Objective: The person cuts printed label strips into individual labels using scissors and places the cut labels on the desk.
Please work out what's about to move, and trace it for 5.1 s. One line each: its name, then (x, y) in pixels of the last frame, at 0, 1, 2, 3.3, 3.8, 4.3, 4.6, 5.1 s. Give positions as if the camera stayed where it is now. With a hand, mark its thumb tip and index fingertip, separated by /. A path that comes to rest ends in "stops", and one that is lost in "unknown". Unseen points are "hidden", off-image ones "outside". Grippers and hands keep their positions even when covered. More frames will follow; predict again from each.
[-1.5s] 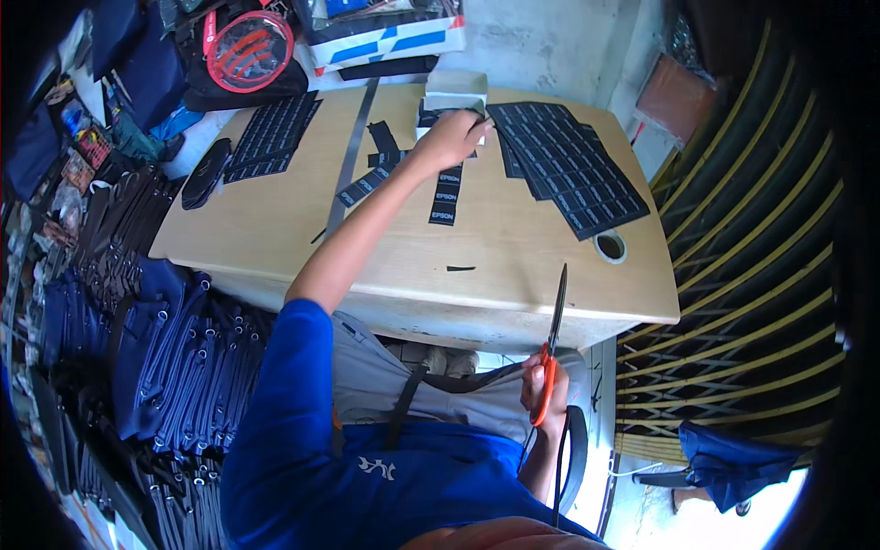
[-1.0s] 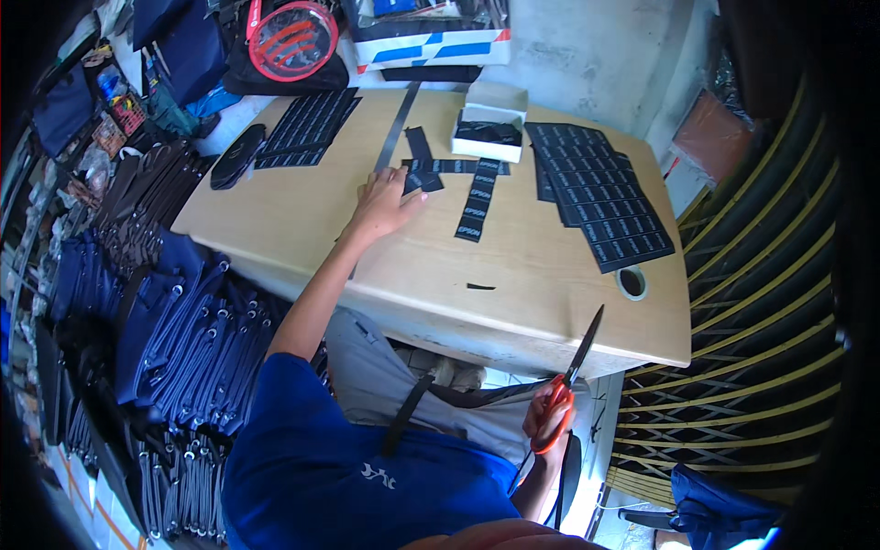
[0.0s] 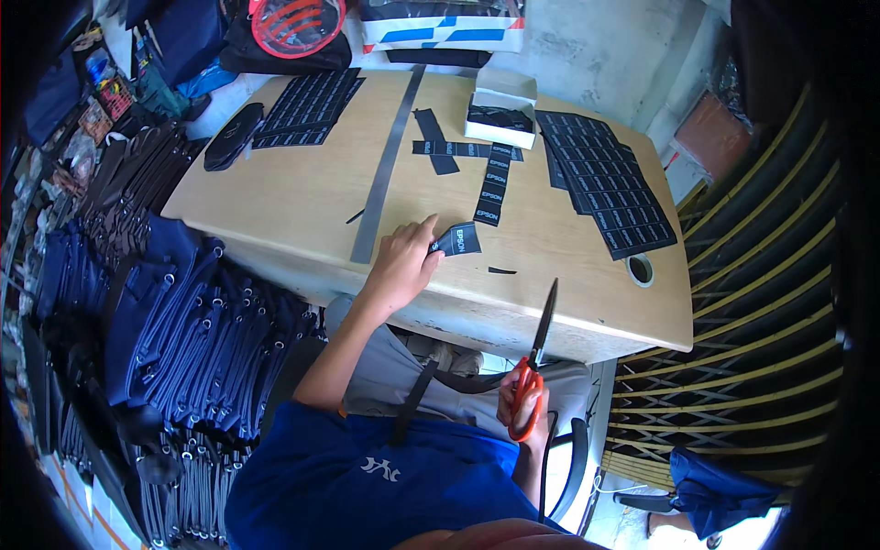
orange-handled scissors: (535, 360) (524, 347) (488, 360) (501, 334) (512, 317) (529, 322) (538, 329) (515, 364)
short black EPSON label strip: (452, 242) (460, 346) (501, 289) (508, 263) (485, 240) (484, 322) (482, 329) (481, 281)
left hand: (440, 253)/(436, 237) (452, 360)/(450, 355) (492, 284)/(482, 295) (503, 263)/(491, 273) (500, 247)/(498, 251) (493, 334)/(492, 321) (484, 333)/(485, 296) (470, 283)/(463, 275)
right hand: (538, 395)/(504, 382) (477, 355)/(483, 362) (483, 388)/(462, 378) (501, 344)/(483, 376) (511, 323)/(491, 358) (496, 337)/(497, 342) (502, 336)/(503, 342) (499, 399)/(484, 375)

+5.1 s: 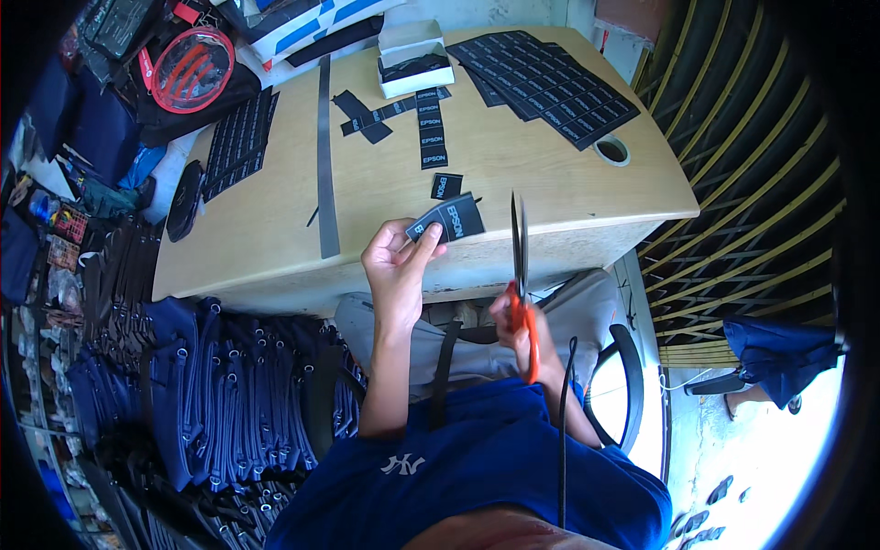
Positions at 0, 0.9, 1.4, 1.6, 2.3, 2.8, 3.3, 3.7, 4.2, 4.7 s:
orange-handled scissors: (521, 291) (501, 303) (501, 301) (501, 301) (502, 258) (534, 253) (526, 272) (507, 316) (512, 309) (513, 312)
short black EPSON label strip: (447, 221) (492, 234) (494, 234) (495, 233) (465, 184) (481, 278) (478, 252) (469, 238) (481, 248) (482, 244)
left hand: (439, 228)/(430, 224) (480, 241)/(463, 249) (482, 242)/(465, 252) (483, 242)/(466, 252) (474, 193)/(461, 196) (482, 293)/(479, 270) (479, 257)/(478, 256) (472, 244)/(467, 246) (484, 257)/(478, 260) (487, 252)/(477, 259)
right hand: (516, 333)/(497, 314) (499, 331)/(482, 332) (498, 325)/(481, 332) (495, 314)/(483, 337) (498, 269)/(499, 306) (499, 278)/(501, 279) (506, 304)/(506, 290) (504, 360)/(489, 343) (512, 346)/(492, 339) (510, 328)/(500, 351)

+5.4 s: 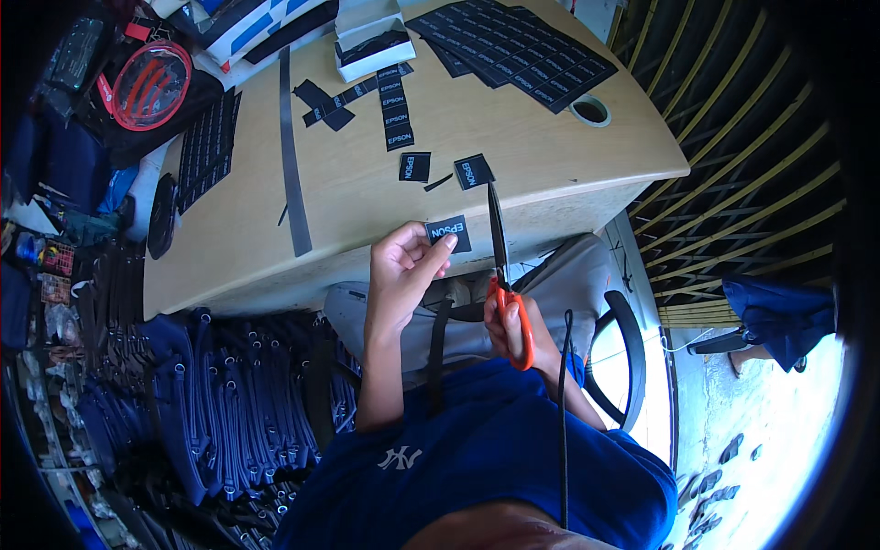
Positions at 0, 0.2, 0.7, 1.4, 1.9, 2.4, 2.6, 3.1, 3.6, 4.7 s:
orange-handled scissors: (503, 282) (504, 282) (513, 282) (528, 261) (524, 242) (498, 248) (503, 245) (510, 249) (511, 248) (465, 312)
short black EPSON label strip: (448, 234) (417, 206) (375, 183) stops
black EPSON label: (474, 170) (474, 170) (478, 169) (485, 192) (479, 259) (455, 270) (457, 267) (466, 269) (467, 268) (390, 241)
left hand: (452, 240)/(446, 243) (416, 210)/(409, 205) (485, 186)/(468, 163) (482, 217)/(478, 206) (466, 283)/(463, 259) (428, 173)/(396, 131) (438, 179)/(410, 133) (434, 177)/(405, 136) (433, 178)/(403, 136) (399, 247)/(400, 254)
right hand: (504, 305)/(496, 326) (504, 308)/(493, 324) (516, 306)/(497, 321) (530, 277)/(502, 296) (488, 264)/(490, 275) (465, 275)/(473, 276) (470, 268)/(474, 279) (478, 269)/(480, 280) (476, 275)/(485, 276) (460, 344)/(456, 334)

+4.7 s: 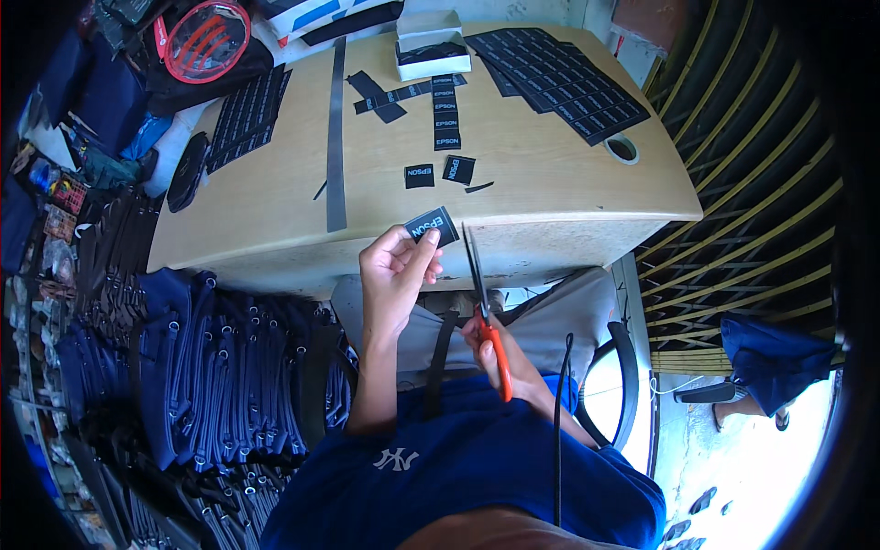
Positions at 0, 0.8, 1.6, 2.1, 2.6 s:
orange-handled scissors: (484, 313) (492, 308) (505, 300) (507, 304) (521, 299)
black EPSON label: (432, 228) (462, 249) (429, 226) (422, 178) hidden
left hand: (436, 237)/(435, 245) (466, 256)/(460, 268) (432, 230)/(428, 235) (449, 169)/(423, 152) (472, 178)/(446, 159)
right hand: (477, 342)/(469, 335) (497, 334)/(477, 347) (505, 323)/(491, 344) (509, 324)/(494, 346) (525, 317)/(504, 341)

